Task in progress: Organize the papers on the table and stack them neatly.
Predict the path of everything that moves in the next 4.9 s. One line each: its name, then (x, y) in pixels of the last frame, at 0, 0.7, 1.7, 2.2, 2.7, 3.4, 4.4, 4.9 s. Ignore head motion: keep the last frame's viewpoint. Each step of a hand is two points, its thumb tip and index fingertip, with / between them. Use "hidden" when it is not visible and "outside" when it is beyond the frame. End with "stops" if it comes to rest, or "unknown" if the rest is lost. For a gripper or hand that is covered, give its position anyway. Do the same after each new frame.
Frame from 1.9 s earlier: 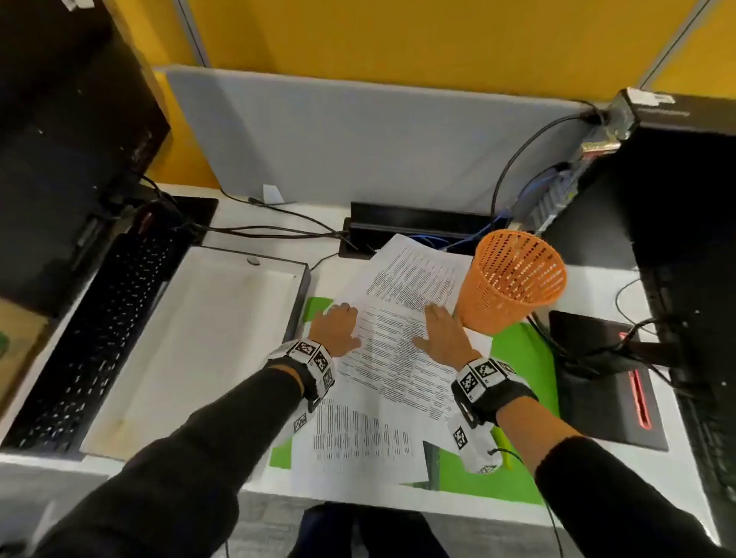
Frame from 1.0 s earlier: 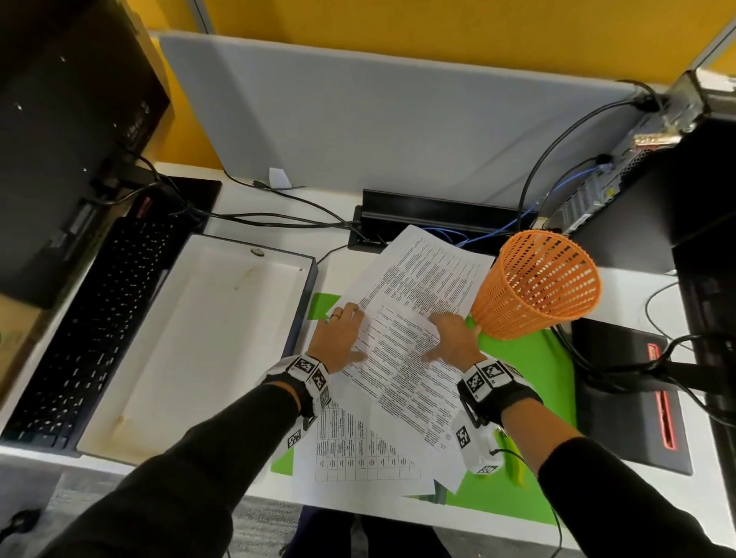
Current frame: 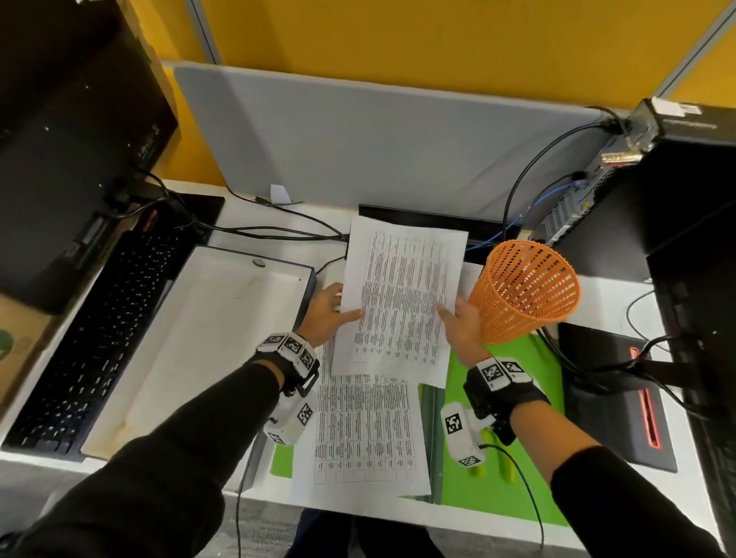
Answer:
printed paper sheet: (399, 299) (329, 264) (328, 255) (332, 242) (320, 238) hidden hidden hidden
printed paper sheet: (469, 280) (417, 297) (408, 268) (429, 225) (390, 203) (382, 244) (370, 245) (367, 259)
left hand: (361, 313)/(355, 296) (299, 267)/(291, 256) (299, 258)/(294, 249) (297, 248)/(294, 233) (302, 240)/(297, 226) (328, 239)/(332, 221) (338, 247)/(343, 258) (318, 240)/(329, 251)
right hand: (438, 305)/(440, 294) (433, 314)/(451, 314) (444, 272)/(446, 256) (460, 219)/(441, 197) (443, 208)/(444, 181) (417, 251)/(412, 254) (409, 243)/(402, 239) (406, 258)/(407, 247)

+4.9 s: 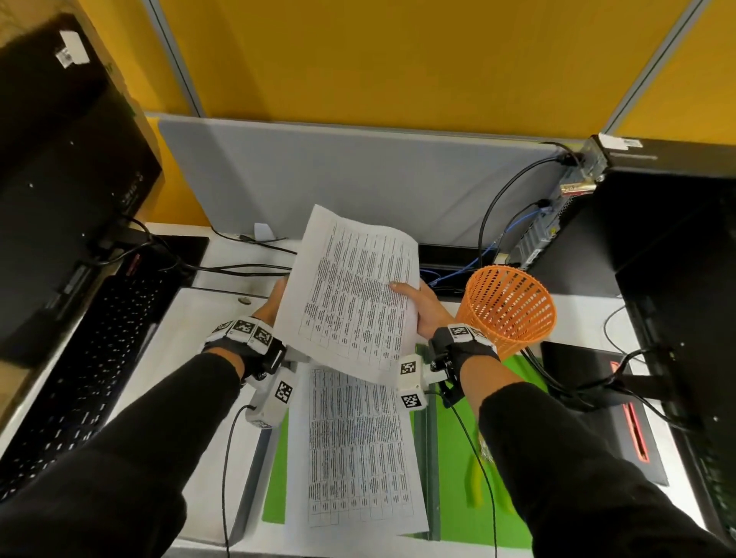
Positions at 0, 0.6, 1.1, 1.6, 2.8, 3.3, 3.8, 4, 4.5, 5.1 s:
printed paper sheet: (351, 292) (362, 274) (361, 281) (365, 305) (302, 318) (306, 310) (291, 295) (292, 294) hidden hidden
printed paper sheet: (355, 442) (355, 442) (355, 442) (355, 442) (341, 437) (360, 410) (407, 293) (377, 299) (352, 321) (358, 308)
left hand: (302, 277)/(313, 288) (318, 289)/(306, 268) (323, 302)/(313, 287) (329, 323)/(324, 298) (273, 344)/(268, 326) (278, 335)/(274, 316) (271, 318)/(265, 299) (297, 310)/(299, 296) (285, 281)/(312, 292) (310, 319)/(307, 301)
right hand: (388, 290)/(390, 277) (405, 277)/(413, 260) (399, 306)/(404, 289) (405, 329)/(405, 310) (389, 425)/(401, 417) (417, 378)/(415, 363) (469, 273)/(465, 285) (433, 281)/(427, 294) (401, 306)/(418, 290) (403, 334)/(411, 320)

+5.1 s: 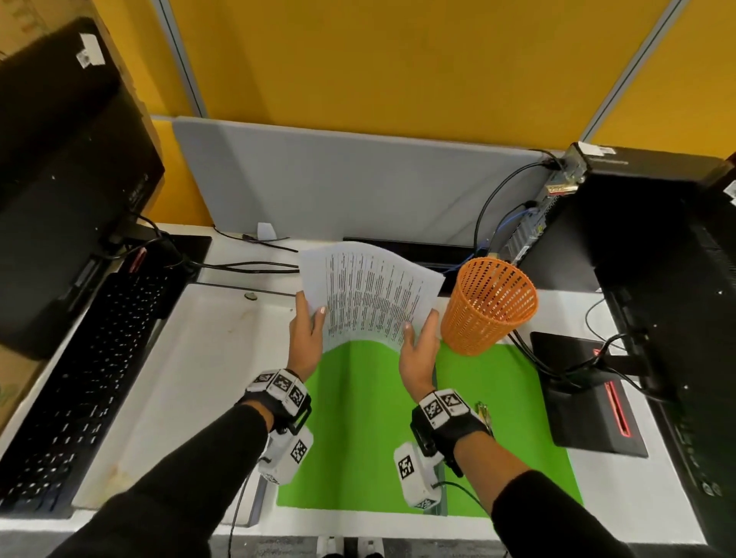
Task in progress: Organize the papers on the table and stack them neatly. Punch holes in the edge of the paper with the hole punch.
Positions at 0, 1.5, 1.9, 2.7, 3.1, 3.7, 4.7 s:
printed paper sheet: (368, 297) (389, 350) (402, 356) (356, 331) (330, 282) (330, 280) (370, 294)
hole punch with yellow-green handles: (484, 419) (486, 430) (486, 434) (418, 390) (354, 393) (347, 397) (421, 323)
left hand: (322, 308)/(319, 291) (356, 352)/(351, 326) (372, 360)/(368, 335) (324, 338)/(318, 310) (300, 300)/(291, 277) (301, 303)/(289, 282) (323, 314)/(314, 291)
right hand: (410, 321)/(417, 308) (477, 435)/(497, 424) (467, 448)/(500, 442) (402, 401)/(415, 396) (341, 414)/(346, 402) (342, 425)/(339, 413) (404, 320)/(415, 318)

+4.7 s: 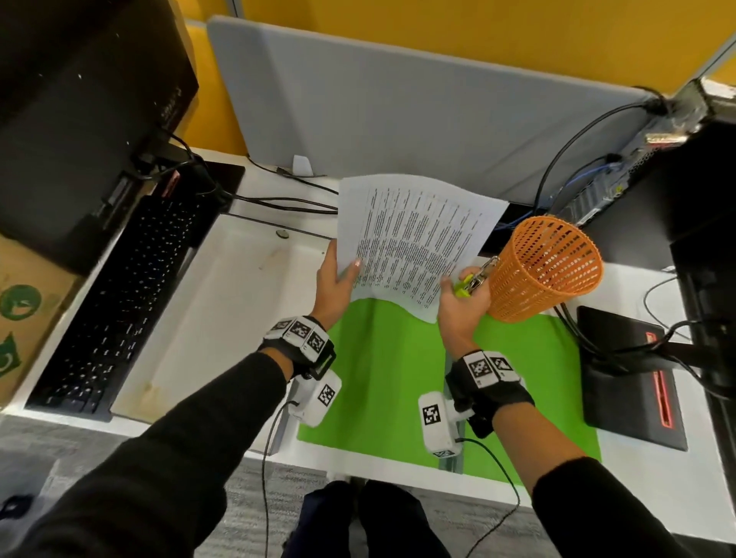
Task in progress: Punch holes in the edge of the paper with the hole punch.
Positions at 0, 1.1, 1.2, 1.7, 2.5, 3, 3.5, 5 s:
printed paper sheet: (412, 244) (365, 221) (362, 221) (374, 285) (392, 229) (387, 233) (371, 250) (401, 293)
hole punch with yellow-green handles: (473, 281) (397, 337) (393, 339) (416, 340) (363, 349) (377, 346) (466, 322) (489, 363)
left hand: (358, 261)/(351, 235) (347, 249)/(347, 231) (345, 248)/(346, 230) (337, 282)/(338, 256) (351, 255)/(344, 231) (348, 259)/(340, 235) (330, 271)/(326, 246) (351, 339)/(348, 326)
right hand: (445, 276)/(459, 275) (378, 354)/(378, 349) (374, 360)/(375, 351) (400, 347)/(402, 346) (353, 372)/(351, 370) (366, 368)/(365, 364) (451, 336)/(477, 339) (447, 351)/(462, 339)

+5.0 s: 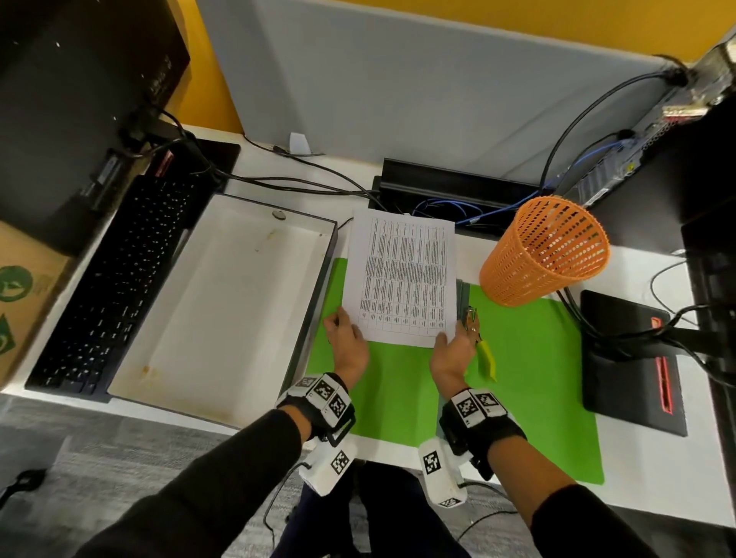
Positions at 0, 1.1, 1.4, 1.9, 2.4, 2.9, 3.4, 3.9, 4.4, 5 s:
printed paper sheet: (400, 276) (397, 280) (403, 226) (409, 230) (393, 239) (403, 227) (400, 184) (402, 168) (399, 169) (397, 190)
hole punch with yellow-green handles: (480, 343) (480, 343) (480, 343) (480, 343) (480, 343) (482, 345) (396, 314) (368, 313) (364, 308) (366, 320)
left hand: (348, 322)/(346, 309) (363, 305)/(349, 273) (360, 251)/(350, 223) (355, 256)/(348, 232) (347, 250)/(345, 231) (353, 241)/(352, 223) (349, 204)/(344, 183) (349, 195)/(343, 175) (350, 198)/(343, 176) (352, 218)/(347, 200)
right hand: (446, 335)/(462, 323) (435, 299)/(436, 283) (442, 263)/(447, 266) (453, 261)/(450, 267) (467, 311)/(476, 303) (449, 350)/(488, 345) (373, 326)/(386, 317) (365, 335)/(359, 326) (365, 324)/(361, 320) (365, 340)/(362, 331)

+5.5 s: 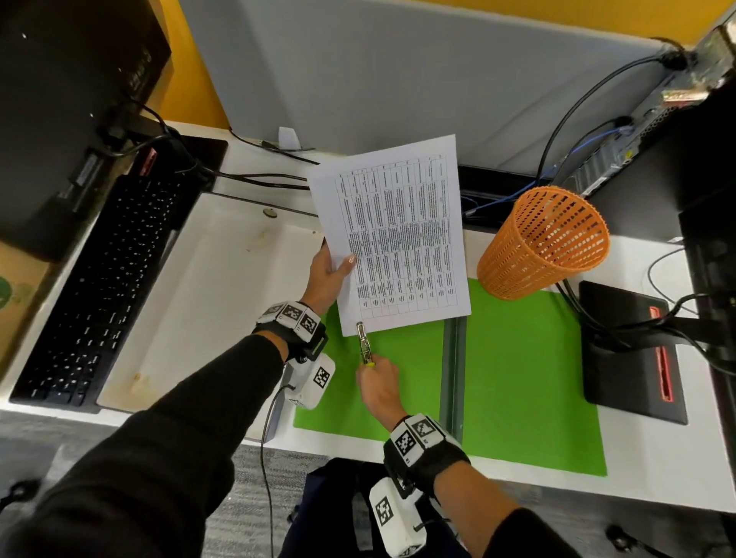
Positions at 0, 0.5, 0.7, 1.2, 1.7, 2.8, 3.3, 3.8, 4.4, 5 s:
printed paper sheet: (394, 237) (405, 229) (405, 222) (403, 211) (401, 210) (383, 203) stops
hole punch with yellow-green handles: (366, 350) (372, 347) (373, 346) (379, 347) (372, 349) (400, 340) (404, 338) (405, 337) (402, 337) (408, 344)
left hand: (355, 259)/(348, 241) (362, 250)/(355, 230) (361, 245)/(356, 227) (359, 237)/(354, 220) (354, 236)/(351, 217) (337, 225)/(335, 205) (338, 227)/(336, 206) (339, 230)/(337, 211) stops
right hand: (367, 377)/(363, 376) (371, 369)/(364, 370) (365, 370)/(367, 341) (366, 348)/(370, 305) (357, 342)/(361, 305) (381, 332)/(378, 337) (382, 333)/(382, 341) (385, 336)/(383, 341) (381, 340)/(381, 340) (383, 332)/(389, 295)

